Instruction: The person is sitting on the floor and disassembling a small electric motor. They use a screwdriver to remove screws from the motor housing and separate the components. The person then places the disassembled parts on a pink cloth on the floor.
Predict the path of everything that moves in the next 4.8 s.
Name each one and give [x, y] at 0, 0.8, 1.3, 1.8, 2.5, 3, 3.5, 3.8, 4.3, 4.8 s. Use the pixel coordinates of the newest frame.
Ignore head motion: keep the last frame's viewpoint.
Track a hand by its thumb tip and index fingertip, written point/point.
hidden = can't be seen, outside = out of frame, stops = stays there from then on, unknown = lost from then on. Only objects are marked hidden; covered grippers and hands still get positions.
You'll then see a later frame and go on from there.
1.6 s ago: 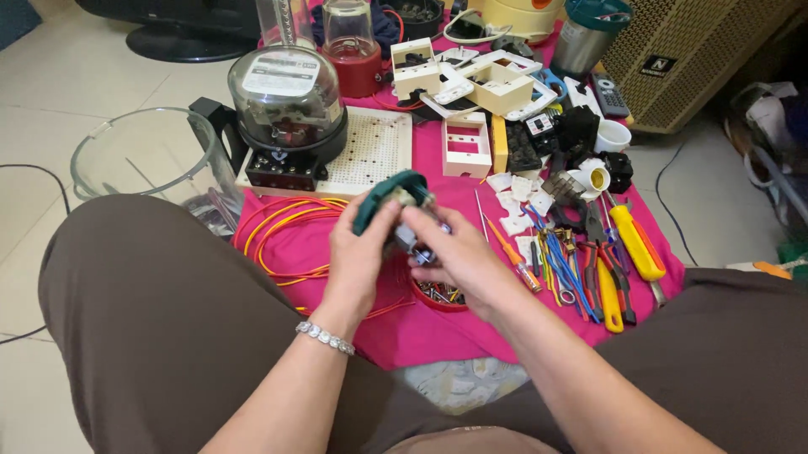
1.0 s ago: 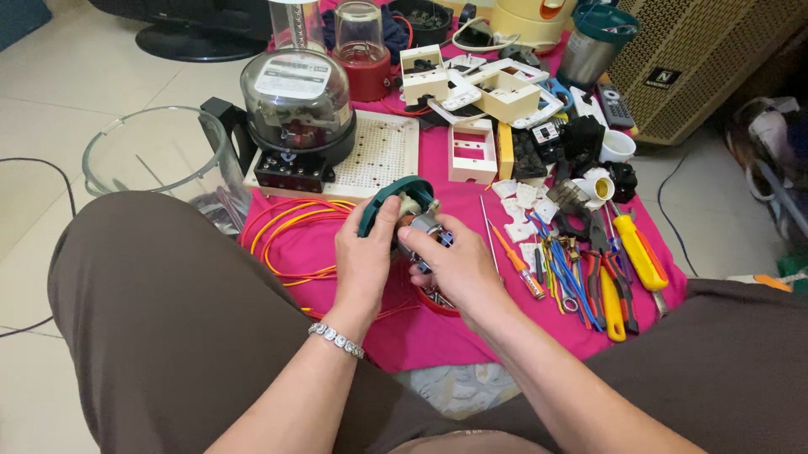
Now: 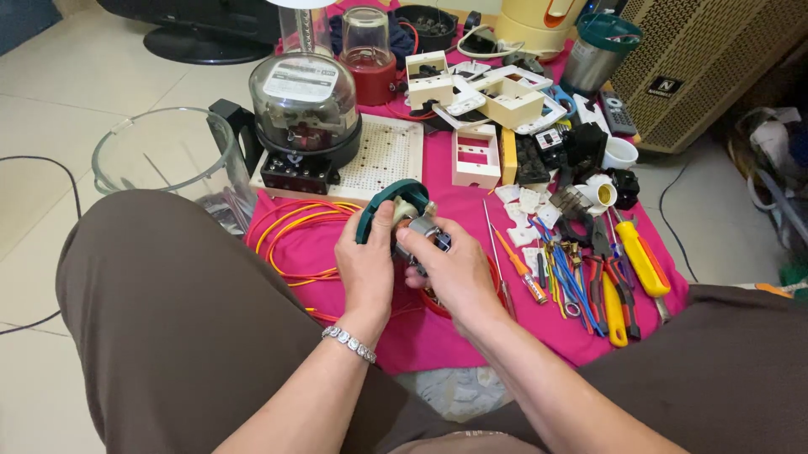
dark green round plastic cover: [390, 204] [390, 207] [405, 207] [394, 199] [410, 198] [420, 192] [405, 191] [392, 204] [385, 155] [402, 147]
small electric motor with cream end cap: [419, 232] [417, 232] [430, 234] [418, 229] [429, 224] [443, 230] [439, 230] [453, 233] [491, 223] [487, 223]
left hand: [394, 202]/[388, 212] [394, 205]/[391, 220] [411, 199]/[406, 188] [394, 190]/[393, 185] [394, 184]/[387, 164] [413, 206]/[409, 182] [378, 187]/[386, 181] [368, 189]/[381, 206] [368, 163]/[355, 172] [408, 155]/[371, 154]
right hand: [402, 235]/[427, 224] [401, 239]/[427, 205] [410, 261]/[438, 197] [396, 258]/[412, 207] [406, 244]/[431, 206] [442, 201]/[442, 225] [442, 201]/[443, 226] [451, 210]/[455, 223] [491, 201]/[496, 210] [476, 211]/[499, 211]

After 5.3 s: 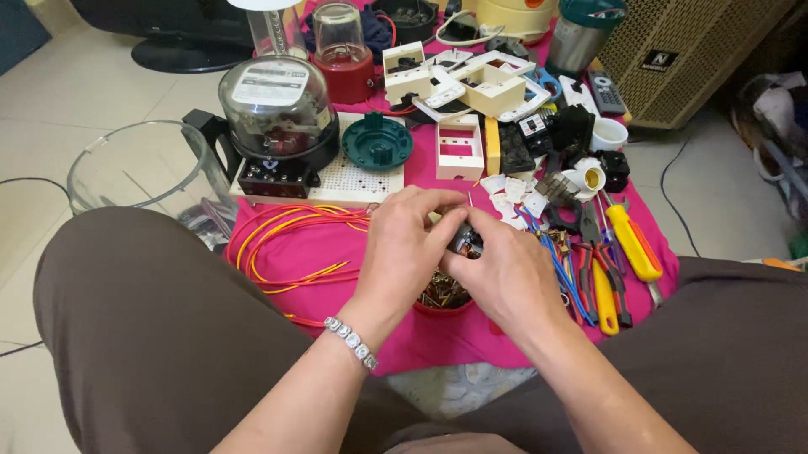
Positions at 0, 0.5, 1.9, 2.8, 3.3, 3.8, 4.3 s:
small electric motor with cream end cap: [461, 235] [484, 227] [494, 229] [475, 231] [446, 247] [445, 259] [393, 225]
left hand: [466, 216]/[466, 202] [419, 234]/[419, 230] [429, 256]/[432, 255] [424, 254]/[422, 242] [425, 232]/[430, 206] [449, 261]/[443, 225] [362, 201]/[410, 226]
right hand: [439, 254]/[455, 230] [495, 199]/[492, 225] [507, 206]/[506, 230] [480, 204]/[479, 221] [436, 259]/[452, 234] [461, 216]/[461, 238] [476, 215]/[461, 229]

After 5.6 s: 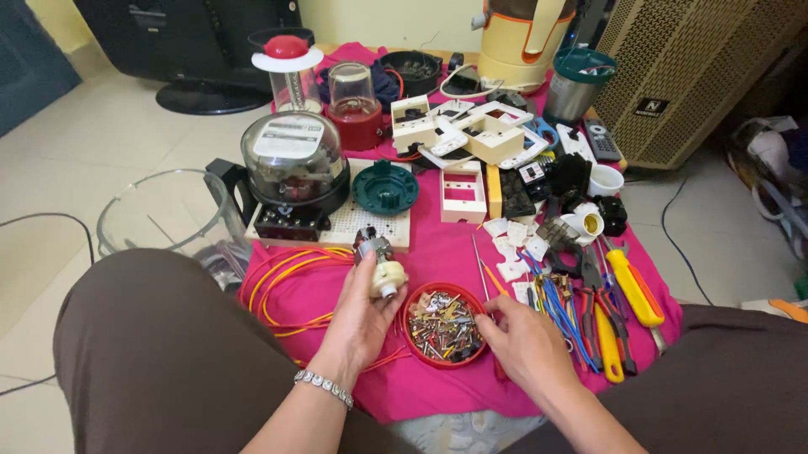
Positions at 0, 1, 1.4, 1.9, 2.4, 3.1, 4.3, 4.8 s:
long screwdriver with red handle: [487, 300] [482, 305] [485, 307] [492, 308] [503, 298] [474, 342] [502, 326] [507, 307]
right hand: [482, 319]/[489, 318] [483, 349]/[495, 304] [495, 333]/[496, 304] [493, 334]/[504, 309] [505, 327]/[502, 301] [500, 394]/[487, 353] [510, 357]/[506, 340] [502, 332]/[507, 324]

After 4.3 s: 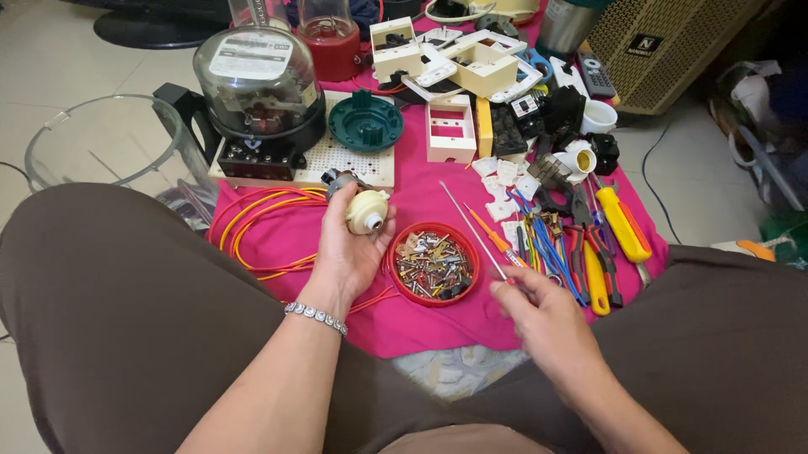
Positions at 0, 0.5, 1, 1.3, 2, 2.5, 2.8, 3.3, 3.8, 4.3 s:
small electric motor with cream end cap: [357, 203] [358, 206] [361, 204] [361, 198] [357, 190] [357, 190] [362, 192] [368, 190] [375, 190] [389, 153]
long screwdriver with red handle: [492, 261] [497, 243] [495, 252] [484, 271] [469, 229] [476, 236] [479, 240] [501, 235] [521, 198] [556, 146]
left hand: [349, 185]/[369, 190] [352, 183]/[372, 197] [356, 182]/[376, 193] [353, 184]/[374, 184] [354, 182]/[366, 181] [349, 172]/[364, 184] [361, 176]/[364, 185] [368, 178]/[368, 183] [382, 180]/[375, 183] [406, 152]/[381, 149]
right hand: [501, 290]/[496, 274] [492, 267]/[497, 260] [497, 278]/[500, 268] [499, 301]/[492, 282] [471, 264]/[469, 240] [476, 268]/[474, 246] [483, 258]/[484, 238] [516, 240]/[504, 234] [522, 216]/[533, 206] [570, 157]/[570, 157]

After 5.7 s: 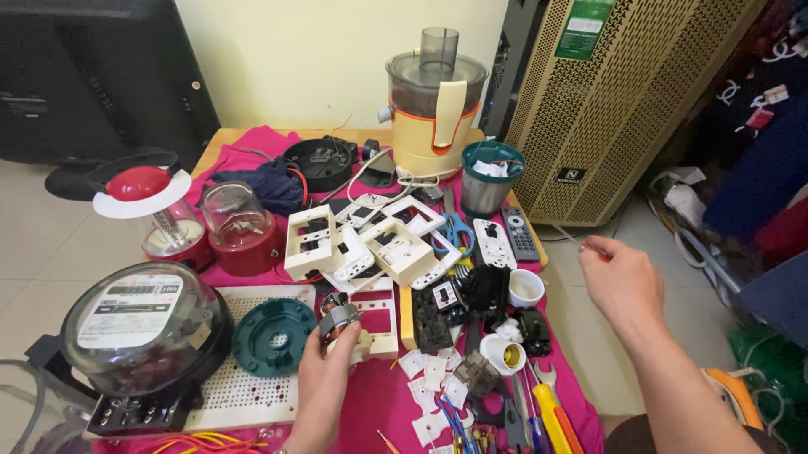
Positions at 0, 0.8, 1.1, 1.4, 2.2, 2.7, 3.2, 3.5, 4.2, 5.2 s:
small electric motor with cream end cap: [341, 327] [345, 323] [346, 322] [347, 322] [300, 374] [252, 432] [234, 432] [244, 443] [264, 440] [278, 443]
long screwdriver with red handle: [579, 245] [570, 233] [568, 233] [566, 234] [427, 353] outside outside [436, 450] outside outside
left hand: [353, 327]/[331, 329] [356, 324]/[329, 327] [357, 325]/[334, 325] [359, 326]/[333, 325] [294, 382]/[310, 365] [241, 434]/[261, 415] [225, 434]/[254, 413] [239, 436]/[235, 416] [252, 434]/[262, 418] [275, 447]/[288, 417]
right hand: [590, 254]/[590, 248] [570, 240]/[572, 232] [570, 241]/[571, 232] [568, 243]/[567, 232] [466, 400]/[441, 375] outside outside outside outside outside

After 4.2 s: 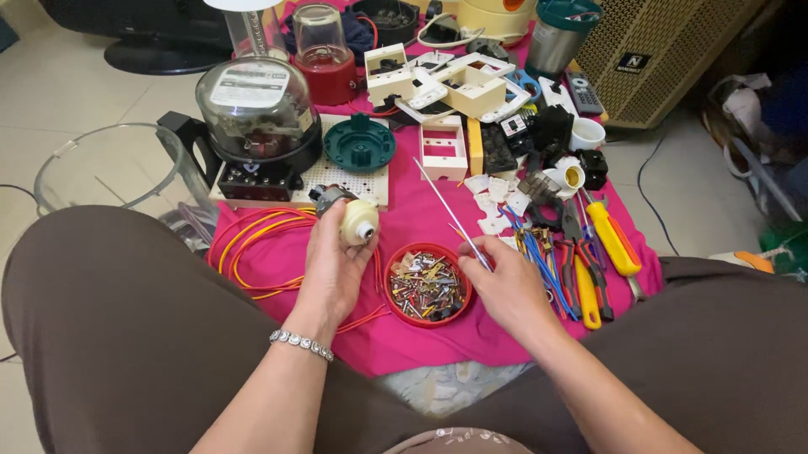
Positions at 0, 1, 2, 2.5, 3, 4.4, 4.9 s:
small electric motor with cream end cap: [346, 214] [357, 221] [352, 222] [355, 222] [373, 215] [394, 219] [396, 217]
long screwdriver with red handle: [470, 242] [458, 287] [441, 298] [446, 298] [475, 304] [476, 339] [474, 341]
left hand: [342, 197]/[340, 204] [359, 213]/[361, 209] [348, 202]/[358, 207] [361, 208]/[359, 209] [374, 215]/[375, 197] [403, 226]/[370, 196] [407, 227]/[373, 195]
right hand: [462, 266]/[457, 253] [474, 321]/[463, 295] [466, 319]/[439, 303] [455, 333]/[449, 300] [494, 343]/[485, 321] [466, 334]/[466, 338] [466, 334]/[463, 330]

